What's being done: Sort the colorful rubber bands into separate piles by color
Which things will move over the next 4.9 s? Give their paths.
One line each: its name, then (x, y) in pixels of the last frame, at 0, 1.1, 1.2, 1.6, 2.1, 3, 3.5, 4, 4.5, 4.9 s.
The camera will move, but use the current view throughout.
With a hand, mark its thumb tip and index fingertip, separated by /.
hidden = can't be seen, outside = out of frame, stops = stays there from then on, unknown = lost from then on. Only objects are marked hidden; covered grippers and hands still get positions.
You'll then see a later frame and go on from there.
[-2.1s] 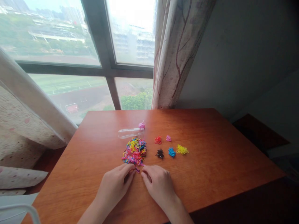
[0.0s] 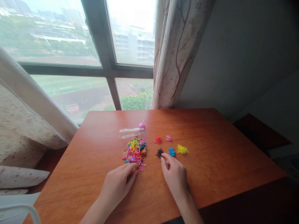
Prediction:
pink rubber band: (141, 170) (141, 168) (144, 164) (170, 138) (169, 138) hidden hidden hidden hidden hidden
blue rubber band: hidden hidden hidden hidden hidden (130, 165) (137, 165) stops
left hand: (135, 172)/(138, 168) (135, 170)/(138, 169) (138, 166)/(141, 166) (165, 139)/(165, 141) (164, 138)/(163, 140) (127, 167)/(128, 167) (132, 169)/(136, 168) (131, 169)/(135, 167) (131, 170)/(135, 169) (129, 169)/(134, 165)
right hand: (164, 159)/(161, 156) (152, 171)/(147, 174) (152, 171)/(148, 175) (152, 172)/(148, 174) (152, 172)/(147, 173) (150, 171)/(147, 173) (149, 170)/(145, 170) (147, 169)/(144, 169) (146, 165)/(143, 167) (145, 166)/(143, 168)

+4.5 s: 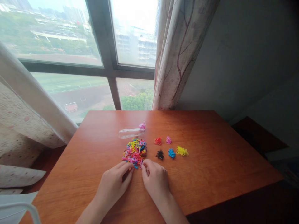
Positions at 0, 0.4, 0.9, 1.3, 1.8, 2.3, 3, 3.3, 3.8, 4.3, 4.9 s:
blue rubber band: (136, 167) (136, 167) (135, 169) (135, 169) (135, 168) (135, 166) (173, 153) (171, 154) hidden hidden hidden
pink rubber band: hidden hidden hidden hidden hidden hidden (142, 166) (142, 166) (143, 165) (159, 151) (168, 138)
left hand: (131, 170)/(135, 170) (129, 169)/(134, 166) (131, 170)/(134, 169) (130, 170)/(133, 168) (130, 170)/(133, 167) (129, 170)/(133, 167) (130, 171)/(133, 169) (130, 171)/(134, 170) (140, 168)/(140, 171) (153, 152)/(154, 154) (164, 139)/(164, 141)
right hand: (146, 166)/(143, 168) (145, 167)/(143, 169) (140, 173)/(138, 174) (141, 172)/(138, 175) (140, 170)/(138, 170) (140, 170)/(138, 173) (176, 155)/(175, 156) (174, 156)/(173, 157) (156, 167)/(152, 169) (155, 169)/(152, 173) (155, 170)/(151, 172)

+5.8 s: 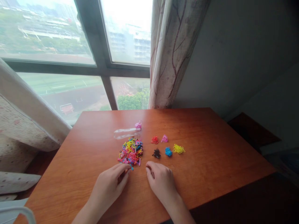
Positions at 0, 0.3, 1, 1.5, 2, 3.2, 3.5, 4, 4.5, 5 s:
yellow rubber band: hidden hidden hidden (139, 161) (140, 163) (139, 165) (173, 153) (181, 150) hidden hidden
red rubber band: hidden hidden hidden hidden hidden (134, 168) (134, 168) (134, 167) (134, 167) (147, 149)
left hand: (127, 171)/(131, 169) (128, 172)/(130, 172) (128, 172)/(130, 174) (128, 172)/(131, 173) (128, 172)/(131, 174) (128, 172)/(132, 170) (128, 172)/(131, 170) (128, 172)/(130, 171) (127, 172)/(131, 170) (143, 151)/(144, 152)
right hand: (150, 169)/(147, 170) (146, 164)/(143, 164) (143, 162)/(141, 164) (144, 164)/(141, 164) (143, 165)/(139, 163) (142, 165)/(141, 168) (171, 155)/(171, 157) (186, 150)/(185, 152) (166, 159)/(164, 160) (148, 169)/(145, 174)

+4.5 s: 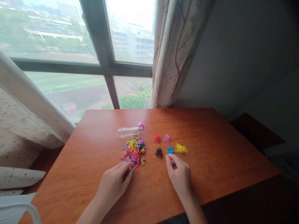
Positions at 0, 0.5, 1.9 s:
red rubber band: (137, 166) (150, 148) hidden
left hand: (130, 170)/(133, 168) (146, 149)/(146, 150) (134, 158)/(136, 158)
right hand: (169, 158)/(166, 159) (151, 168)/(148, 172) (151, 169)/(147, 171)

